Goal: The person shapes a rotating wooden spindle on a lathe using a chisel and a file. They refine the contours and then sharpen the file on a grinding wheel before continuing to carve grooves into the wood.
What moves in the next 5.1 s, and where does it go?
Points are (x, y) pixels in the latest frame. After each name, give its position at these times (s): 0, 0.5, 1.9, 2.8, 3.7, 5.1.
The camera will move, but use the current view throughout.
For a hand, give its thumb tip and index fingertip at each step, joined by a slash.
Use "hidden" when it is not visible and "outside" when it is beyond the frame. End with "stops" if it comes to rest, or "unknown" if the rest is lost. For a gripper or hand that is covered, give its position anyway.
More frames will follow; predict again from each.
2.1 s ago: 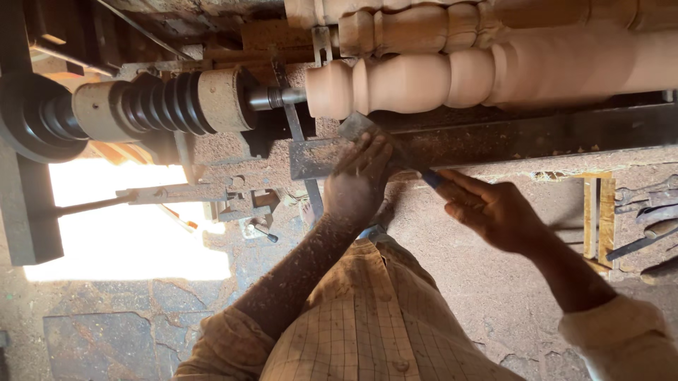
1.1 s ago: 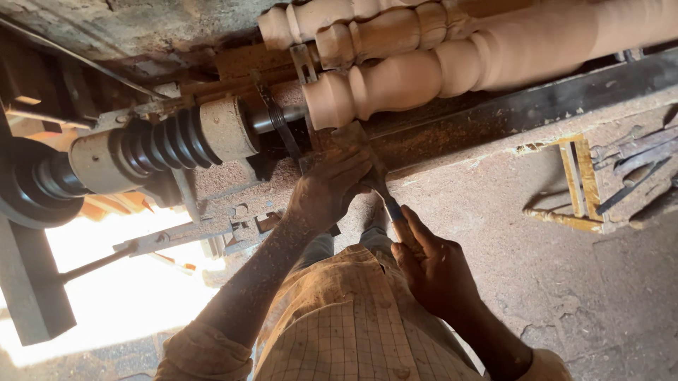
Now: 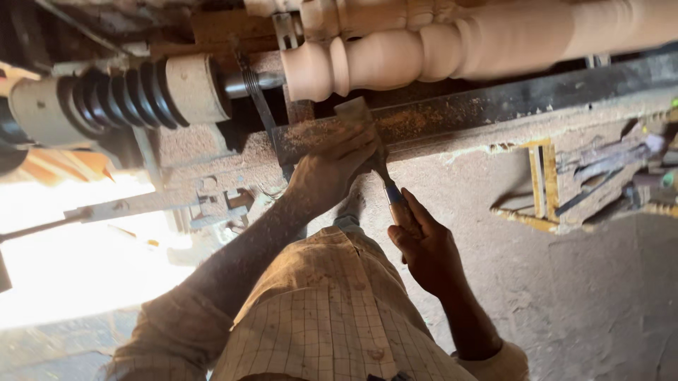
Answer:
wide flat chisel with blue-banded wooden handle: (385, 177) (371, 178) (309, 161) (410, 156) (402, 158) (402, 160)
left hand: (369, 167)/(375, 148) (364, 173)/(378, 144) (311, 162)/(335, 133) (392, 142)/(416, 125) (391, 142)/(410, 124) (384, 144)/(403, 127)
right hand: (392, 231)/(405, 194) (360, 243)/(386, 195) (253, 212)/(314, 174) (402, 212)/(424, 173) (398, 215)/(418, 171) (395, 216)/(416, 174)

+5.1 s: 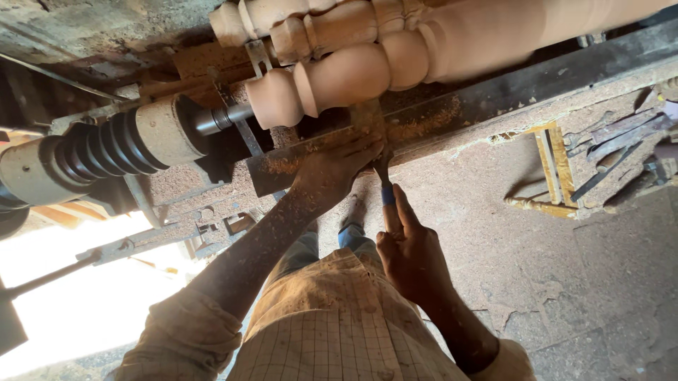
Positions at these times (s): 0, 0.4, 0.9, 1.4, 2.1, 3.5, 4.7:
wide flat chisel with blue-banded wooden handle: (383, 178) (372, 182) (365, 181) (363, 184) (388, 177) (447, 141) (421, 160)
left hand: (364, 163)/(380, 143) (353, 166)/(373, 148) (350, 168)/(367, 146) (346, 167)/(367, 149) (368, 166)/(385, 144) (425, 139)/(423, 119) (419, 153)/(429, 122)
right hand: (382, 237)/(401, 190) (365, 241)/(388, 193) (360, 240)/(384, 195) (353, 243)/(381, 195) (391, 236)/(408, 193) (480, 186)/(467, 144) (409, 219)/(435, 178)

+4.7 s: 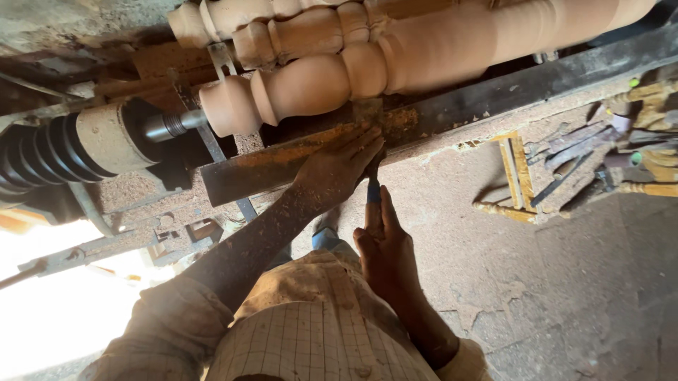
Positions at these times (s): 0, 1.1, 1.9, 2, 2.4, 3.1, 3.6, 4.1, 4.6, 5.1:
wide flat chisel with blue-banded wooden handle: (373, 175) (345, 179) (392, 173) (397, 169) (421, 157) (434, 139) (408, 163) (387, 173) (359, 178) (351, 182)
left hand: (371, 167)/(380, 137) (344, 173)/(362, 141) (381, 182)/(387, 139) (385, 181)/(393, 139) (402, 176)/(407, 131) (412, 165)/(414, 122) (401, 169)/(399, 129) (385, 177)/(388, 131) (359, 178)/(370, 139) (297, 117)/(287, 75)
right hand: (359, 233)/(386, 192) (312, 231)/(351, 195) (402, 227)/(408, 183) (411, 225)/(414, 179) (444, 202)/(434, 160) (468, 184)/(456, 145) (421, 218)/(427, 169) (388, 233)/(404, 185) (342, 237)/(376, 196) (330, 234)/(361, 195)

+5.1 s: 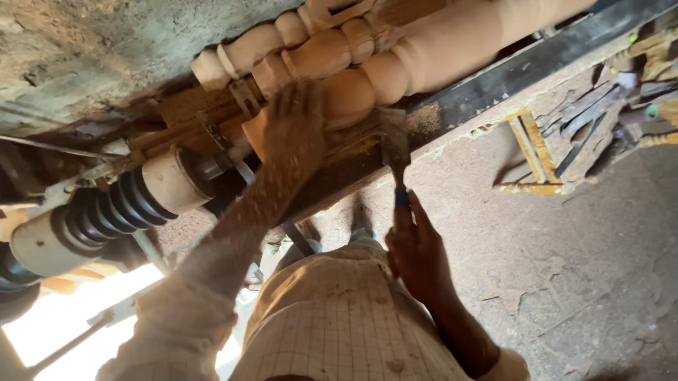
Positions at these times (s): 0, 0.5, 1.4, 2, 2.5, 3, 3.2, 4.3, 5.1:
wide flat chisel with blue-banded wooden handle: (398, 180) (488, 191) (437, 187) (435, 185) (439, 190) (435, 224) (450, 228) hidden hidden
long dark steel file with rounded tip: (254, 185) (254, 185) (254, 185) (254, 185) (254, 185) (272, 210) (272, 210) (354, 344) (462, 172)
left hand: (333, 130)/(320, 93) (317, 134)/(296, 107) (287, 250)/(271, 241) (288, 222)/(271, 230) (295, 244)/(265, 240) (291, 223)/(283, 221) (291, 221)/(293, 216) (383, 351)/(383, 360) (456, 237)/(451, 223)
right hand: (389, 231)/(409, 190) (485, 249)/(494, 200) (466, 223)/(451, 185) (457, 216)/(448, 190) (454, 222)/(445, 192) (456, 252)/(445, 229) (462, 263)/(457, 243) (573, 169)/(577, 156) (456, 209)/(444, 209)

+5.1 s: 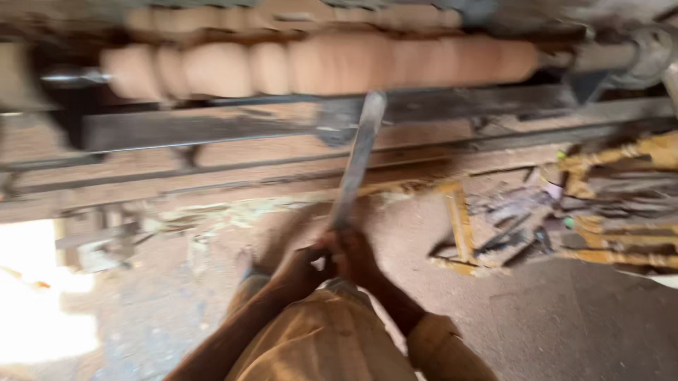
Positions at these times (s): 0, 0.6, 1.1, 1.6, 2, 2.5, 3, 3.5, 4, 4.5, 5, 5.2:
long dark steel file with rounded tip: (347, 196) (291, 222) (294, 212) (293, 208) (290, 206) (290, 209) (287, 209) (283, 214) (270, 220) (261, 228) (287, 211) (282, 204)
left hand: (330, 264)/(332, 251) (260, 190)/(274, 167) (249, 156)/(254, 140) (244, 152)/(248, 135) (240, 148)/(245, 131) (241, 148)/(247, 134) (242, 148)/(249, 135) (243, 145)/(249, 132) (235, 143)/(249, 131) (229, 146)/(242, 127) (225, 138)/(234, 120) (234, 142)/(236, 122)
right hand: (330, 229)/(323, 229) (299, 240)/(295, 251) (340, 298)/(349, 249) (341, 288)/(357, 250) (339, 290)/(354, 249) (335, 294)/(353, 252) (329, 297)/(346, 251) (319, 303)/(340, 256) (289, 314)/(315, 261) (278, 334)/(308, 281) (324, 294)/(338, 246) (317, 286)/(331, 239)

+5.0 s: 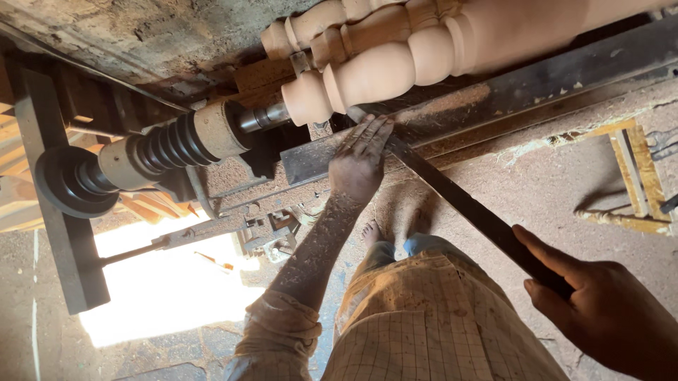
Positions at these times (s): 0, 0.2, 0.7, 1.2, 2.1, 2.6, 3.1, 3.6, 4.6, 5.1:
long dark steel file with rounded tip: (467, 207) (460, 201) (439, 220) (423, 232) (471, 197) (461, 201) (441, 220) (423, 236) (395, 239) (417, 233)
right hand: (526, 291)/(525, 236) (521, 285)/(519, 230) (475, 312)/(493, 259) (440, 330)/(468, 281) (546, 274)/(538, 218) (527, 284)/(527, 232) (482, 317)/(497, 261) (435, 336)/(467, 292) (373, 329)/(425, 279) (423, 329)/(460, 273)

